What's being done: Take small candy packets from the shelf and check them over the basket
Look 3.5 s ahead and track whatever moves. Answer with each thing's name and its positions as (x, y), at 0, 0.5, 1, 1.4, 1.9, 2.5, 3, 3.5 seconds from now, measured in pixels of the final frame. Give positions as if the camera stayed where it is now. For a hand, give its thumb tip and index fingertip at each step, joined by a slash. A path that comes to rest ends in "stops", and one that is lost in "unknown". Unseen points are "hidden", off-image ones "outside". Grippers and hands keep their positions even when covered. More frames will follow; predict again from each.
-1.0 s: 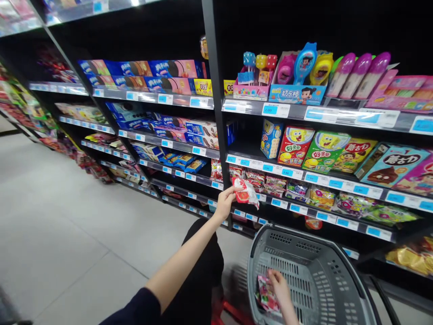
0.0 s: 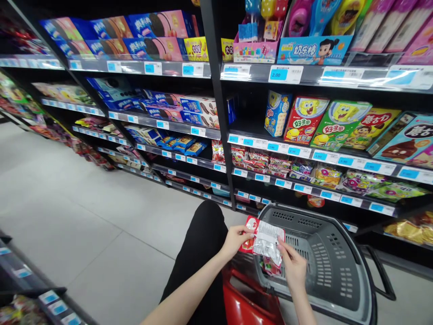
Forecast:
red candy packet: (264, 239) (267, 241) (264, 245) (267, 240) (269, 243) (268, 245) (271, 245) (266, 245)
left hand: (254, 236)/(253, 234) (257, 233)/(251, 236) (256, 237)/(251, 233) (249, 238)/(256, 232) (256, 233)/(252, 241) (256, 233)/(251, 241) (256, 236)/(255, 235) (258, 249)/(260, 235)
right hand: (279, 247)/(278, 241) (283, 244)/(280, 245) (282, 246)/(282, 241) (286, 252)/(281, 242) (285, 246)/(290, 261) (285, 249)/(290, 261) (292, 250)/(287, 247) (280, 254)/(281, 245)

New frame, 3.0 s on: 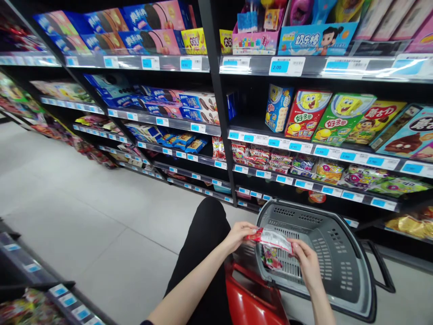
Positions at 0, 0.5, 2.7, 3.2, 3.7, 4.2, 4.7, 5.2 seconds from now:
pink candy packet: (271, 258) (271, 258) (271, 258) (271, 258) (276, 261) (286, 256) (278, 247) (274, 247)
red candy packet: (272, 240) (268, 239) (277, 243) (275, 231) stops
left hand: (257, 231)/(257, 230) (260, 244)/(262, 230) (251, 266)/(252, 259) (252, 267)/(252, 260) (258, 266)/(256, 261) (277, 250)/(278, 226) (272, 242)/(270, 239) (272, 246)/(272, 240)
right hand: (293, 244)/(288, 242) (281, 248)/(282, 239) (286, 243)/(283, 242) unknown

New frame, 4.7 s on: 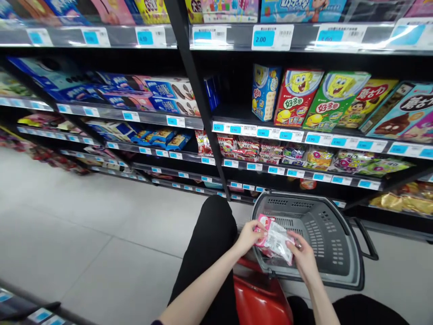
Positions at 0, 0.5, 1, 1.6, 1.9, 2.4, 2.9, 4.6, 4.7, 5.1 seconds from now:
pink candy packet: (274, 238) (270, 240) (272, 242) (271, 241) (272, 238) (273, 232) (274, 232) (272, 224) (272, 224) hidden
pink candy packet: (269, 254) (269, 254) (269, 254) (269, 254) (269, 254) (269, 254) (269, 254) (272, 243) (276, 236) (272, 225)
left hand: (268, 235)/(266, 231) (268, 239)/(268, 232) (266, 240)/(268, 235) (265, 238)/(269, 236) (267, 239)/(264, 229) (266, 229)/(267, 228) (263, 224)/(266, 225) unknown
right hand: (286, 242)/(286, 234) (282, 241)/(283, 240) (284, 244)/(283, 241) (281, 243)/(279, 242) (279, 240)/(283, 245) (288, 234)/(293, 231) (290, 237)/(292, 232) (271, 236)/(271, 238) (275, 232)/(276, 235) (284, 234)/(280, 230)

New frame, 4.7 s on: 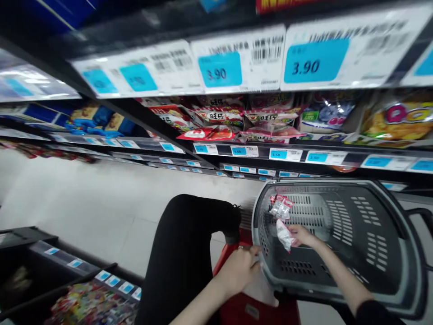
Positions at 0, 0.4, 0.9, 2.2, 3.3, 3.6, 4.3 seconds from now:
pink candy packet: (286, 236) (275, 275) (270, 286) (273, 282) (277, 286) (275, 286) (283, 303)
left hand: (262, 263)/(265, 250) (261, 292)/(250, 227) (255, 284)/(259, 264) (263, 279)/(256, 268) (270, 286)/(260, 280) (260, 267)/(258, 269) (263, 298)/(252, 296)
right hand: (285, 228)/(286, 229) (297, 294)/(290, 271) (298, 302)/(298, 273) (285, 290)/(304, 287) (286, 290)/(288, 266) (298, 292)/(294, 286) (310, 313)/(321, 324)

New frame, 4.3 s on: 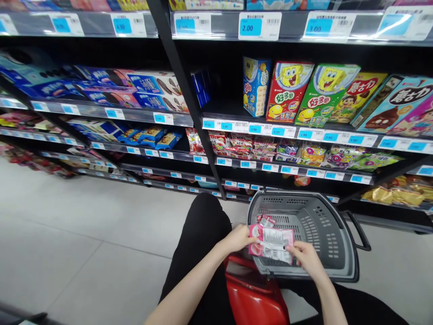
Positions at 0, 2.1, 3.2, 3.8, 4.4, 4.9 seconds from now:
pink candy packet: (271, 243) (268, 228) hidden hidden hidden hidden
red candy packet: hidden (236, 181) (265, 234) (264, 230) (275, 233) (277, 239)
left hand: (260, 240)/(252, 246) (228, 189)/(235, 181) (257, 229)/(253, 232) (254, 226)/(256, 223) (259, 232)/(264, 235) (263, 231)/(256, 240)
right hand: (286, 246)/(293, 257) (265, 236)/(261, 235) (280, 238)/(280, 243) (292, 243)/(289, 235) (291, 238)/(288, 239) (293, 237)/(288, 238)

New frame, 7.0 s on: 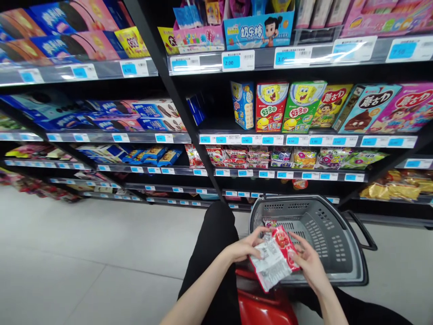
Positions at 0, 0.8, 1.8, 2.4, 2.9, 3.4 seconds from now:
red candy packet: (276, 257) (276, 241) (274, 239) (276, 241) (276, 247) (274, 239)
left hand: (264, 262)/(272, 234) (270, 257)/(272, 233) (264, 242)/(266, 230) (265, 234)/(262, 237) (263, 238)/(265, 235) (261, 239)/(265, 234)
right hand: (291, 252)/(290, 232) (290, 247)/(294, 233) (290, 247)/(290, 234) (289, 240)/(289, 245) (294, 244)/(292, 244) (294, 244)/(293, 242)

